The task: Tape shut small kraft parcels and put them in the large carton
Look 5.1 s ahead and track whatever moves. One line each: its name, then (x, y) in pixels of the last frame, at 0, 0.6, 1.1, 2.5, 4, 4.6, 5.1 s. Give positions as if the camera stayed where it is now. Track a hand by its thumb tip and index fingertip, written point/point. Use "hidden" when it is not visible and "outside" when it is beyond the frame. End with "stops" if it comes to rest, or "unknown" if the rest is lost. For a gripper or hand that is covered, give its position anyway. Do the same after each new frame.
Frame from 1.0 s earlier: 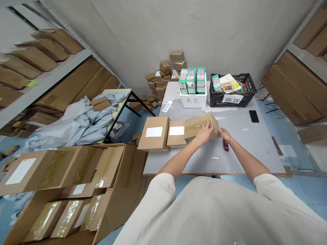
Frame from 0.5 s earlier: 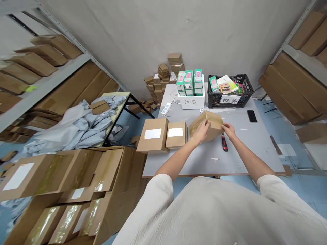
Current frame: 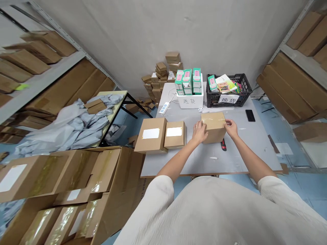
long taped kraft box: (213, 127) (201, 124) (196, 124) (208, 131) (197, 126) (202, 126) (201, 123)
red and black utility knife: (223, 144) (223, 144) (223, 144) (223, 144) (215, 137) (222, 123) (211, 118)
left hand: (166, 133)/(168, 128) (173, 130)/(172, 123) (158, 130)/(160, 123) (158, 136)/(158, 132) (161, 141)/(163, 131) (162, 142)/(166, 131) (163, 141)/(167, 132)
right hand: (184, 125)/(185, 122) (178, 121)/(174, 122) (171, 126)/(170, 126) (182, 134)/(182, 132) (181, 149)/(184, 145) (186, 131)/(185, 131) (178, 128)/(176, 129)

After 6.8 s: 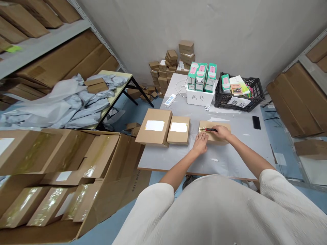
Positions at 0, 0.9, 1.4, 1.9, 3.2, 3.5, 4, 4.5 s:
long taped kraft box: (214, 132) (214, 132) (215, 133) (215, 134) (215, 137) (214, 138) stops
red and black utility knife: (211, 130) (211, 130) (211, 130) (211, 131) (229, 136) (231, 138) (234, 139) (237, 140)
left hand: (166, 147)/(169, 136) (166, 147)/(168, 137) (166, 147)/(168, 136) (165, 146)/(168, 136) (164, 145)/(166, 134) (166, 143)/(167, 133) (176, 142)/(177, 133) (175, 142)/(176, 134)
right hand: (172, 132)/(171, 131) (172, 131)/(172, 131) (171, 131)/(172, 131) (171, 131)/(172, 132) (191, 133)/(191, 134) (193, 134)/(193, 134) (195, 134)/(194, 135) (199, 135)/(198, 135)

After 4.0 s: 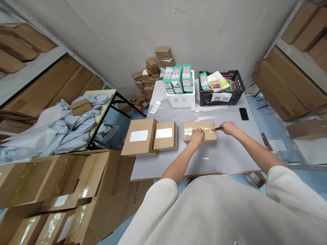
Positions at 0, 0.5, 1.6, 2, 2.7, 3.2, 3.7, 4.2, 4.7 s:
red and black utility knife: (219, 129) (221, 129) (221, 128) (220, 132) (222, 135) (222, 138) (223, 140) (223, 141) (223, 143)
right hand: (181, 130)/(181, 131) (186, 130)/(185, 131) (184, 131)/(184, 131) (184, 133)/(183, 133) (181, 137)/(183, 137) (181, 139)/(183, 140) (181, 140)/(183, 141) (182, 141)/(184, 142) (180, 142)/(182, 143)

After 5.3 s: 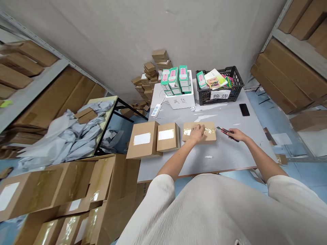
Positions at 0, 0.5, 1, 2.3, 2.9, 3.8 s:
long taped kraft box: (199, 132) (200, 133) (200, 133) (200, 133) (199, 130) (204, 126)
red and black utility knife: (227, 133) (224, 134) (224, 135) (225, 127) (206, 120) (205, 117)
left hand: (165, 136)/(164, 128) (165, 133)/(165, 124) (165, 131)/(165, 124) (166, 133)/(166, 126) (162, 143)/(162, 134) (171, 142)/(168, 133)
right hand: (185, 135)/(187, 136) (183, 135)/(181, 133) (183, 137)/(181, 133) (186, 131)/(184, 127) (169, 127)/(169, 125) (167, 125)/(168, 123)

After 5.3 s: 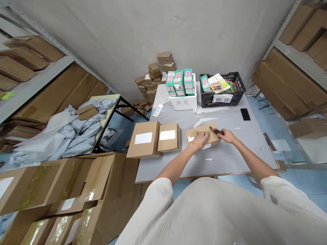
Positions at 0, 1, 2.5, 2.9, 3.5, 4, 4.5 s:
red and black utility knife: (218, 131) (224, 131) (221, 131) (219, 131) (221, 133) (227, 137) (224, 137)
left hand: (162, 146)/(170, 134) (166, 143)/(166, 133) (167, 144)/(169, 136) (167, 144)/(170, 136) (167, 144)/(169, 136) (168, 143)/(170, 131) (165, 134)/(166, 127)
right hand: (179, 135)/(180, 135) (184, 133)/(185, 134) (183, 131)/(180, 131) (183, 132)/(180, 132) (183, 135)/(182, 137) (187, 137)/(188, 138) (184, 136)/(182, 136)

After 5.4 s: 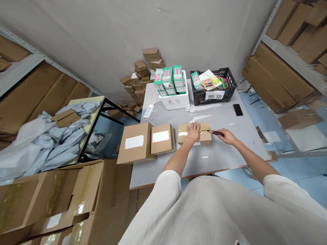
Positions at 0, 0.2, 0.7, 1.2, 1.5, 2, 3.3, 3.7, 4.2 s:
long taped kraft box: (195, 133) (194, 134) (195, 133) (195, 130) (195, 128) (195, 130) (193, 130) (195, 126) (195, 126)
red and black utility knife: (217, 133) (218, 133) (218, 127) (205, 123) (199, 123) (213, 119) (217, 133) stops
left hand: (160, 132)/(161, 125) (160, 132)/(160, 125) (161, 131)/(160, 127) (145, 137)/(140, 131) (146, 140)/(142, 133) (146, 140)/(142, 133) (145, 141)/(139, 134) (146, 141)/(143, 135) (146, 142)/(145, 137)
right hand: (178, 137)/(175, 133) (181, 135)/(178, 131) (179, 132)/(178, 128) (170, 131)/(170, 126) (169, 132)/(167, 126) (179, 127)/(180, 124) (167, 135)/(164, 127) (168, 120)/(170, 119) (167, 124)/(165, 121)

